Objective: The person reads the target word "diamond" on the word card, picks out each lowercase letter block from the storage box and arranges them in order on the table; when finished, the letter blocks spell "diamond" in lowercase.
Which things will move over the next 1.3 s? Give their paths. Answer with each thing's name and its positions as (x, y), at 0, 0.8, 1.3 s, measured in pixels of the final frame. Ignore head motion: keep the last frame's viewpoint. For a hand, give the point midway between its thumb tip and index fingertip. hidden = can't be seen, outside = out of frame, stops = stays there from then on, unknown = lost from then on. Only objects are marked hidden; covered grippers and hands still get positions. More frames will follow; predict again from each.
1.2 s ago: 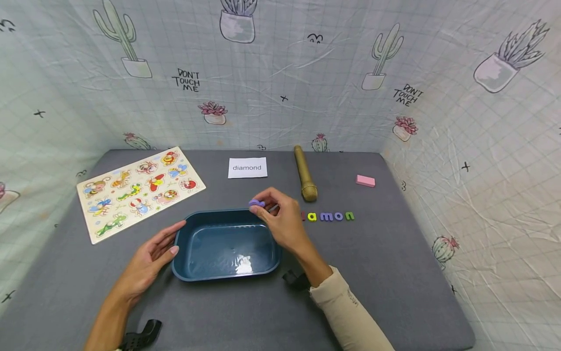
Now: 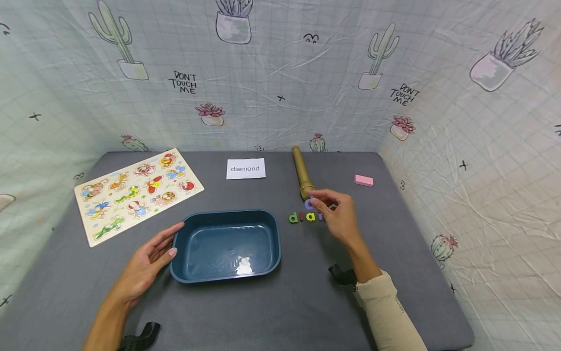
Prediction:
purple lowercase letter d block: (310, 204) (348, 208) (357, 212)
right hand: (309, 198) (349, 203) (357, 208)

